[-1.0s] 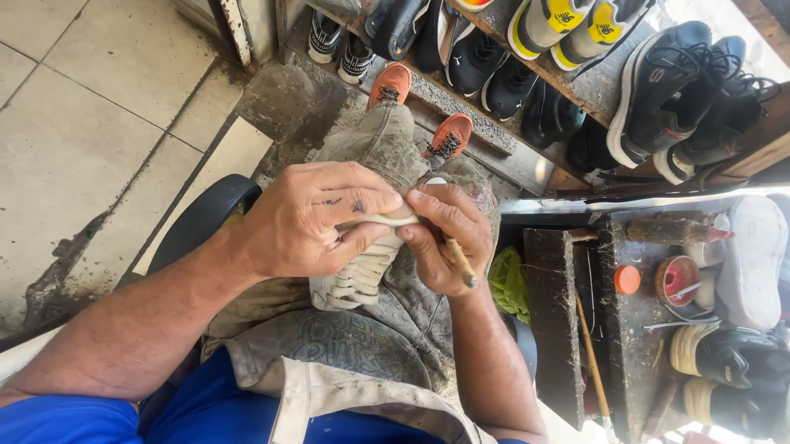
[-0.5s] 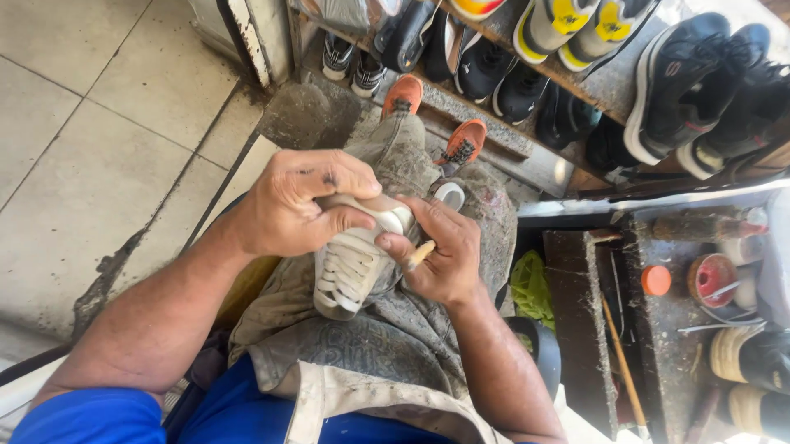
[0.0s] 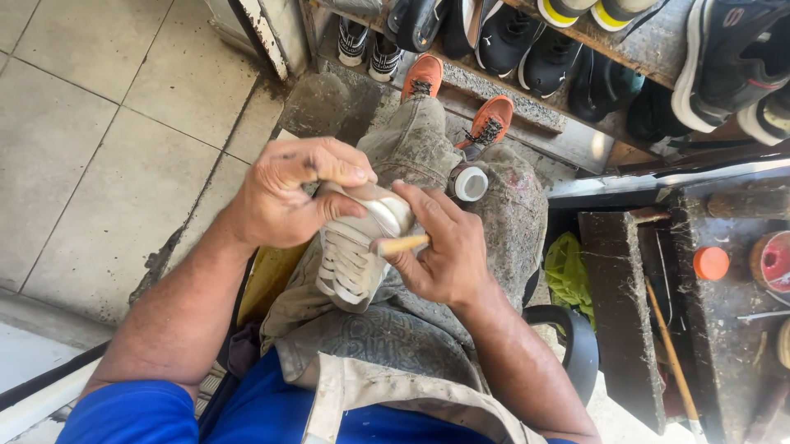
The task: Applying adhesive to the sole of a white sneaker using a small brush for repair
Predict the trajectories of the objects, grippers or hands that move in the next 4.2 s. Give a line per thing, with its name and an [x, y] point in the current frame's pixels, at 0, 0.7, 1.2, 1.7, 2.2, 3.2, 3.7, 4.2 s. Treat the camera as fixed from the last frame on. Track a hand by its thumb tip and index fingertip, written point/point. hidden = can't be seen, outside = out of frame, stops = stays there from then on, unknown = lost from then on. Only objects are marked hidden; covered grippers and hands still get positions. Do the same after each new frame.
white sneaker: [358, 244] [353, 240] [364, 245] [383, 243] [391, 255] [403, 260] [398, 262] [379, 250]
small wooden-handled brush: [402, 244] [370, 262] [395, 278] [483, 283] [512, 286] [512, 293] [568, 218] [497, 193]
left hand: [368, 209]/[367, 185] [363, 206]/[360, 180] [393, 217]/[390, 196] [427, 224]/[431, 171] [422, 237]/[426, 194] [471, 220]/[464, 204] [459, 223]/[460, 205] [410, 228]/[414, 196]
right hand: [380, 235]/[393, 192] [377, 233]/[393, 214] [394, 226]/[403, 193] [443, 214]/[445, 201] [468, 224]/[473, 207] [477, 230]/[483, 216] [485, 247]/[497, 184] [446, 205]/[422, 192]

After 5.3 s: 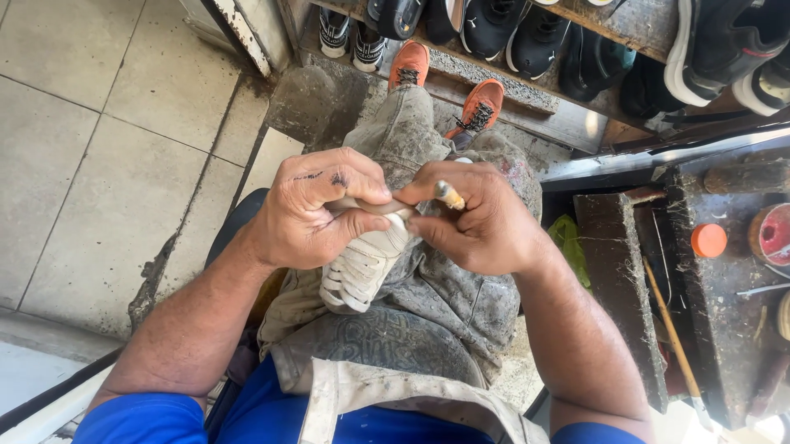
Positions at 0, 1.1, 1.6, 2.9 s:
white sneaker: [364, 257] [329, 278] [336, 251] [362, 180]
small wooden-handled brush: [451, 196] [369, 311] [381, 265] [540, 136]
left hand: [391, 215]/[388, 204] [355, 269]/[356, 239] [356, 270]/[349, 209] [344, 253]/[315, 137]
right hand: [396, 215]/[395, 206] [349, 260]/[362, 212] [368, 235]/[377, 199] [482, 170]/[493, 132]

